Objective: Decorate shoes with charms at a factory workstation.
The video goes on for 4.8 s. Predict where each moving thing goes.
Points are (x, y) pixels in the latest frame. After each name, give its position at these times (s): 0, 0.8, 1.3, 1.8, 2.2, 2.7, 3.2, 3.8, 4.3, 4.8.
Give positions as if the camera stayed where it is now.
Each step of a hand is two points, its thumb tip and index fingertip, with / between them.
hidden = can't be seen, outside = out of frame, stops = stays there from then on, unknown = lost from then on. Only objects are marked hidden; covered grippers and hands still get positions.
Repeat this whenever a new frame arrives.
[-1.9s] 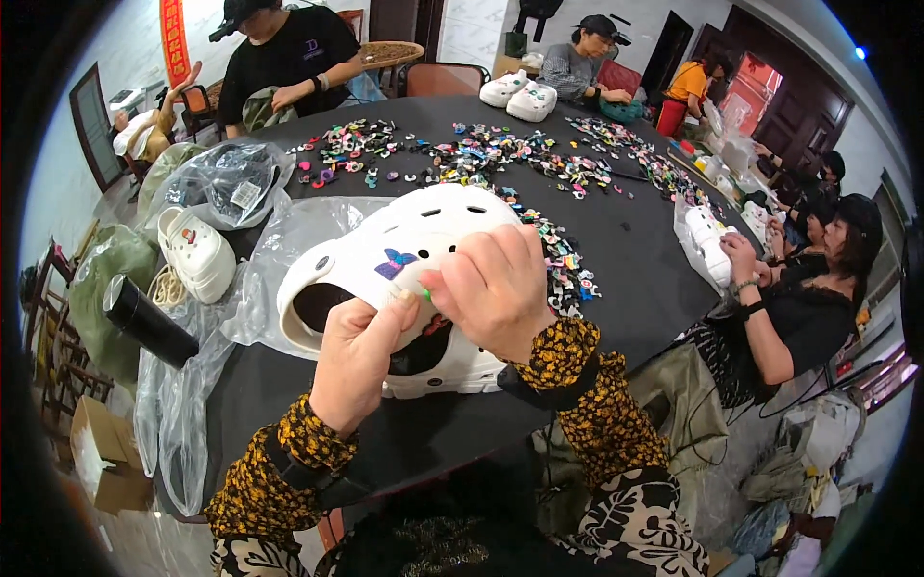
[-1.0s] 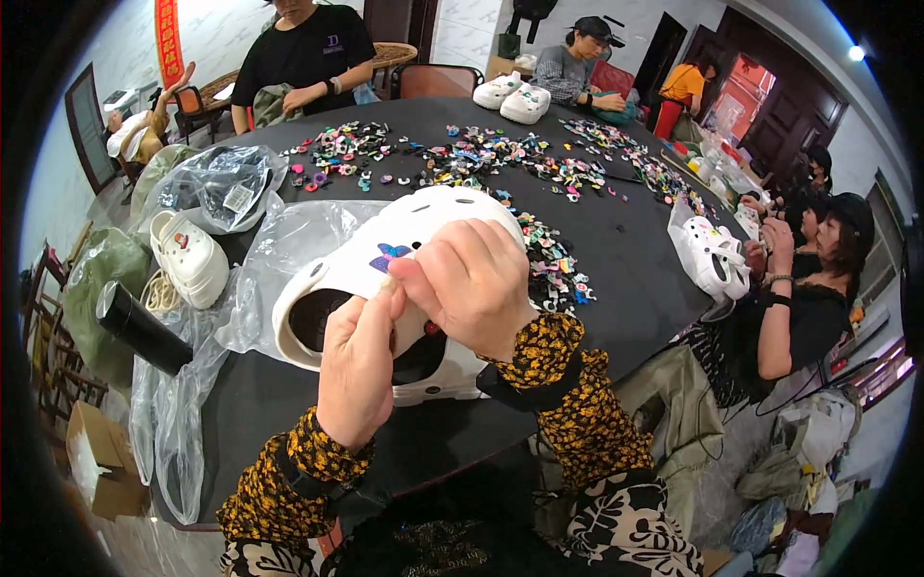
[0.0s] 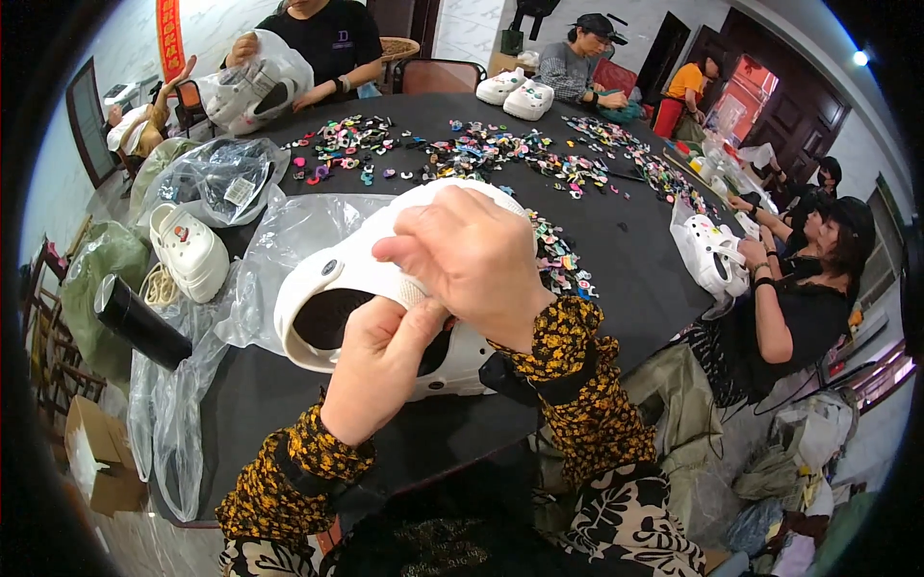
white clog: (393, 267) (406, 271) (407, 270) (406, 269) (406, 268) (406, 262) (395, 265) (389, 263) (386, 254) (378, 243)
red Minnie Mouse charm: hidden hidden hidden hidden hidden (434, 301) (423, 296) (412, 292) hidden hidden
left hand: (433, 300)/(444, 314) (445, 329)/(447, 349) (449, 332)/(443, 355) (441, 332)/(439, 351) (428, 318)/(435, 339) (411, 284)/(423, 279) (397, 278)/(408, 279) (382, 262)/(395, 266) (353, 263)/(349, 280) (325, 253)/(337, 253)
right hand: (392, 248)/(420, 235) (390, 268)/(438, 271) (394, 283)/(433, 273) (404, 269)/(444, 283) (421, 239)/(453, 260) (551, 220)/(561, 241) (519, 267)/(533, 280) (494, 274)/(490, 243) (404, 322)/(399, 297) (400, 340)/(401, 322)

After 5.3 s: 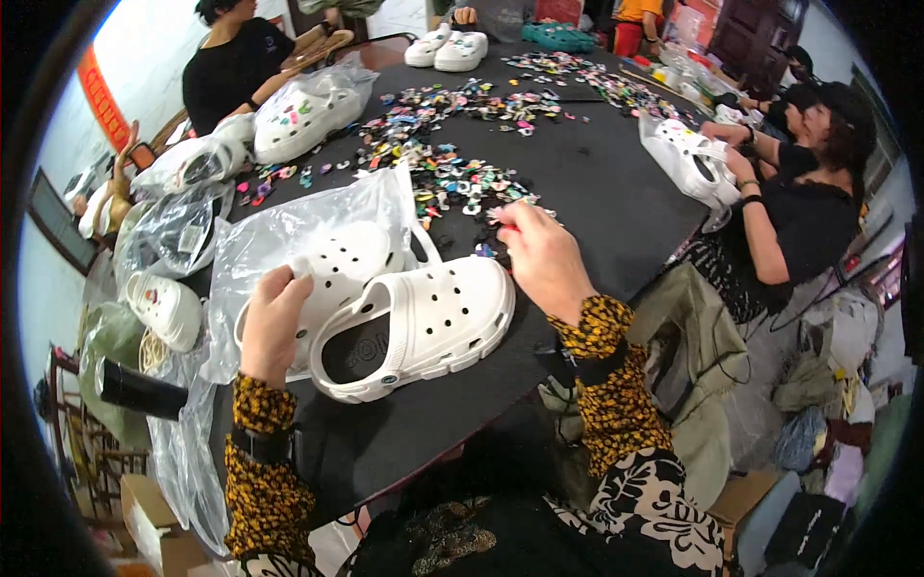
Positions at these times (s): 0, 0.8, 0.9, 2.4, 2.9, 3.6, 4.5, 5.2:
white clog: (416, 327) (416, 327) (416, 327) (426, 349) (426, 351) (427, 350) (422, 348) (416, 343)
red Minnie Mouse charm: hidden (503, 234) (512, 233) (506, 294) (483, 301) (477, 300) (472, 304) (466, 294)
left hand: (307, 278)/(313, 280) (504, 574)/(557, 484) outside/(576, 496) (426, 343)/(440, 334) (428, 347)/(437, 333) (430, 340)/(436, 332) (441, 350)/(441, 339) (419, 333)/(428, 318)
right hand: (508, 230)/(508, 221) (517, 234)/(507, 219) (519, 233)/(510, 222) (510, 307)/(510, 290) (489, 317)/(488, 302) (479, 314)/(478, 298) (500, 337)/(467, 306) (483, 311)/(481, 277)

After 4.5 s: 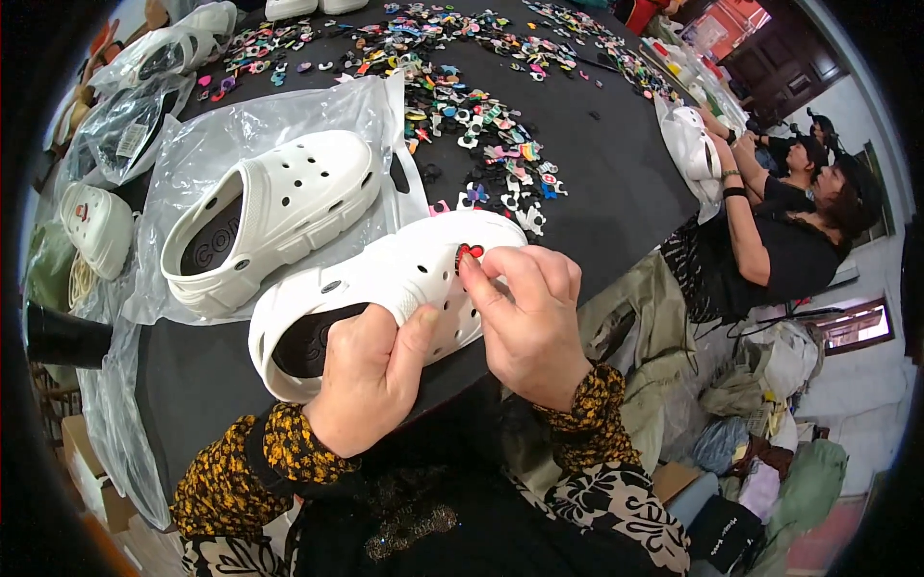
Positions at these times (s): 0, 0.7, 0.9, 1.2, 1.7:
white clog: (387, 296) (394, 290) (389, 293) (385, 294) (325, 286)
red Minnie Mouse charm: (466, 258) (466, 247) (455, 253) (453, 251) (320, 223)
left hand: (428, 314)/(425, 297) (403, 288)/(410, 267) (395, 297)/(401, 269) (387, 289)/(393, 267) (227, 288)/(250, 261)
right hand: (491, 302)/(463, 260) (481, 270)/(490, 229) (457, 274)/(466, 234) (462, 267)/(466, 230) (538, 219)/(533, 207)

